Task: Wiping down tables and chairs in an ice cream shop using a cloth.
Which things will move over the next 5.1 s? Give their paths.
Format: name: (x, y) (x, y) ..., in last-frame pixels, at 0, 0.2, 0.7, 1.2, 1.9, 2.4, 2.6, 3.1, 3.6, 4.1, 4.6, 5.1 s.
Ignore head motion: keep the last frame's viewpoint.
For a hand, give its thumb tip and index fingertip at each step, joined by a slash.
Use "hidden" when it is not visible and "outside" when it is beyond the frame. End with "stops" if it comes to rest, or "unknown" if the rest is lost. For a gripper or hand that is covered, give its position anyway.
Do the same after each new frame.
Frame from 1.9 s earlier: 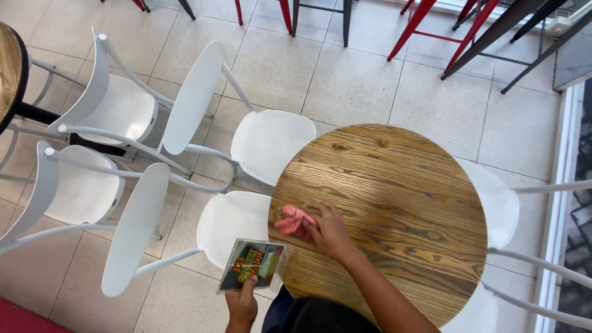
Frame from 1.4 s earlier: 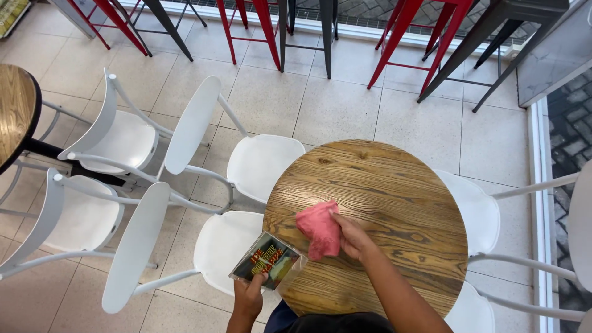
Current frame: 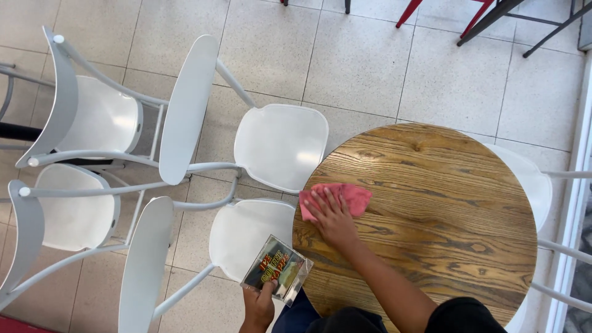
pink cleaning cloth: (335, 201) (360, 217) (386, 135) (367, 222) (336, 182) (442, 173) (439, 145) (373, 222) (450, 142) (381, 213) (489, 154) (428, 219)
clear acrylic menu sign holder: (277, 269) (282, 262) (274, 264) (280, 257) (276, 252) (284, 252) (291, 261) (307, 266) (314, 276) (321, 272) (327, 280) (337, 282)
left hand: (273, 283)/(274, 276) (277, 276)/(280, 269) (270, 277)/(270, 266) (274, 270)/(278, 262) (271, 266)/(270, 254) (281, 265)/(282, 256) (288, 276)/(288, 264) (305, 281)/(304, 272) (312, 292)/(313, 282) (320, 288)/(319, 279) (325, 297)/(320, 282) (334, 298)/(329, 287)
right hand: (310, 219)/(308, 197) (346, 236)/(342, 214) (365, 132)/(374, 116) (354, 240)/(348, 218) (322, 195)/(309, 174) (422, 173)/(431, 156) (416, 123)/(424, 114) (358, 241)/(352, 219) (433, 123)/(439, 113) (369, 232)/(361, 210) (472, 132)/(475, 123) (408, 229)/(403, 208)

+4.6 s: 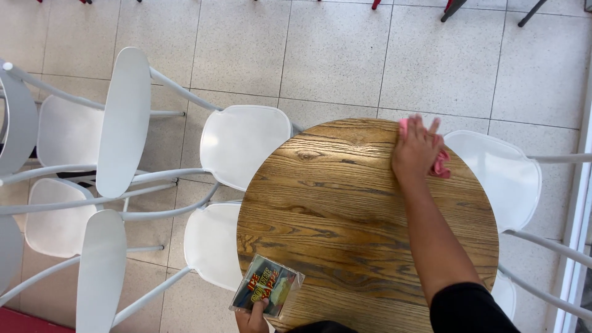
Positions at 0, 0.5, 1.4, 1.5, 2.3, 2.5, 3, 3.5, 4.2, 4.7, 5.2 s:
pink cleaning cloth: (426, 148) (367, 221) (368, 245) (405, 261) (380, 265) (430, 320) (453, 230) outside (373, 274) outside (463, 307)
clear acrylic menu sign holder: (267, 287) (281, 288) (288, 306) (292, 307) (305, 324) (310, 327) outside outside outside outside outside
left hand: (263, 305)/(261, 290) (276, 305)/(273, 294) (284, 325)/(285, 312) (288, 326)/(292, 314) outside outside outside outside outside outside outside
right hand: (403, 125)/(412, 114) (348, 232)/(339, 211) (347, 256)/(339, 234) (390, 271)/(378, 249) (368, 274)/(355, 255) (406, 331)/(407, 307) (425, 217)/(430, 194) outside/(383, 330) (365, 280)/(343, 257) outside (450, 312)/(466, 299)

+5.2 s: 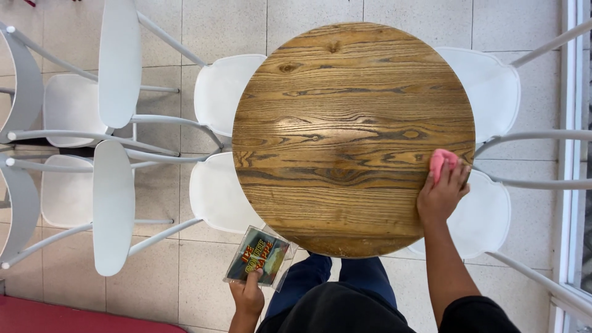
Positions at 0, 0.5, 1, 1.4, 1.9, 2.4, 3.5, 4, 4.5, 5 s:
pink cleaning cloth: (444, 165) (313, 213) (399, 123) (287, 209) (339, 128) (248, 206) (271, 207) (247, 157) (359, 175) (298, 209)
clear acrylic menu sign holder: (260, 258) (263, 254) (263, 246) (252, 243) (232, 239) (190, 228) (183, 236) (185, 246) (224, 243) (250, 246)
left hand: (257, 273)/(262, 264) (261, 268)/(265, 262) (260, 262)/(263, 254) (252, 259)/(257, 255) (230, 253)/(234, 248) (187, 242)/(190, 238) (179, 249)/(183, 245) (183, 260)/(185, 254) (222, 257)/(228, 257) (248, 261)/(251, 253)
right hand: (433, 171)/(447, 159) (318, 227)/(312, 204) (391, 130)/(403, 114) (290, 226)/(282, 202) (335, 140)/(341, 121) (255, 216)/(244, 198) (277, 220)/(267, 199) (255, 172)/(239, 152) (358, 187)/(360, 170) (302, 225)/(294, 205)

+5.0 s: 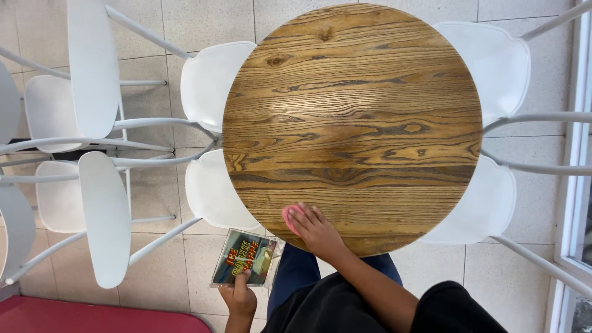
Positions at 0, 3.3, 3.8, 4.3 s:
pink cleaning cloth: (294, 217) (375, 57) (429, 91) (293, 97)
clear acrylic menu sign holder: (247, 260) hidden hidden (265, 197)
right hand: (300, 233)/(289, 214) (367, 73)/(368, 49) (423, 103)/(430, 78) (298, 113)/(292, 88)

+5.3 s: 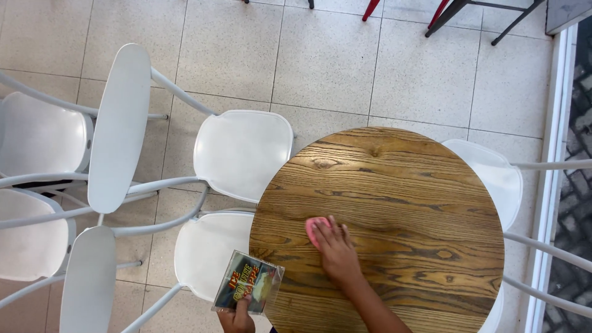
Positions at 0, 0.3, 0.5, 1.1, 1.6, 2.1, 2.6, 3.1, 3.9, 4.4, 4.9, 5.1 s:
pink cleaning cloth: (317, 230) (386, 158) (313, 147) (287, 330) outside outside outside outside outside outside outside outside
clear acrylic menu sign holder: (248, 284) (236, 285) (236, 295) outside outside outside outside outside outside outside outside outside
left hand: (246, 302)/(243, 290) (235, 304)/(237, 294) (234, 313)/(237, 303) outside outside outside outside outside outside outside outside outside
right hand: (329, 242)/(318, 221) (380, 166)/(390, 149) (313, 155)/(318, 135) outside/(281, 325) outside outside outside outside outside outside outside outside

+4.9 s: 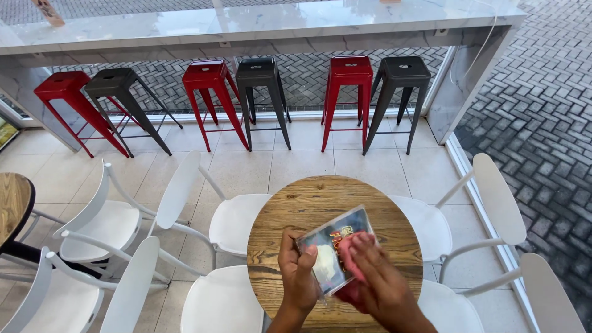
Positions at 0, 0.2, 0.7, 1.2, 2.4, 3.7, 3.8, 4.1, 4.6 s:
pink cleaning cloth: (353, 265) (374, 232) (381, 237) (373, 255) (379, 255) (356, 236) (370, 281) (367, 290) (344, 291)
clear acrylic menu sign holder: (337, 251) (350, 261) (358, 266) (347, 258) (352, 267) (350, 266) (354, 254) (338, 263) (336, 261)
left hand: (313, 250)/(309, 246) (331, 256)/(325, 253) (337, 259)/(329, 254) (329, 253)/(320, 251) (333, 264)/(328, 256) (333, 267)/(326, 262) (325, 265)/(319, 264) (316, 268)/(309, 264) (308, 267)/(304, 265)
right hand: (356, 275)/(354, 246) (369, 251)/(369, 222) (381, 253)/(380, 227) (376, 259)/(370, 230) (372, 249)/(367, 225) (353, 254)/(347, 234) (330, 292)/(322, 273) (367, 275)/(359, 254) (333, 311)/(328, 286)

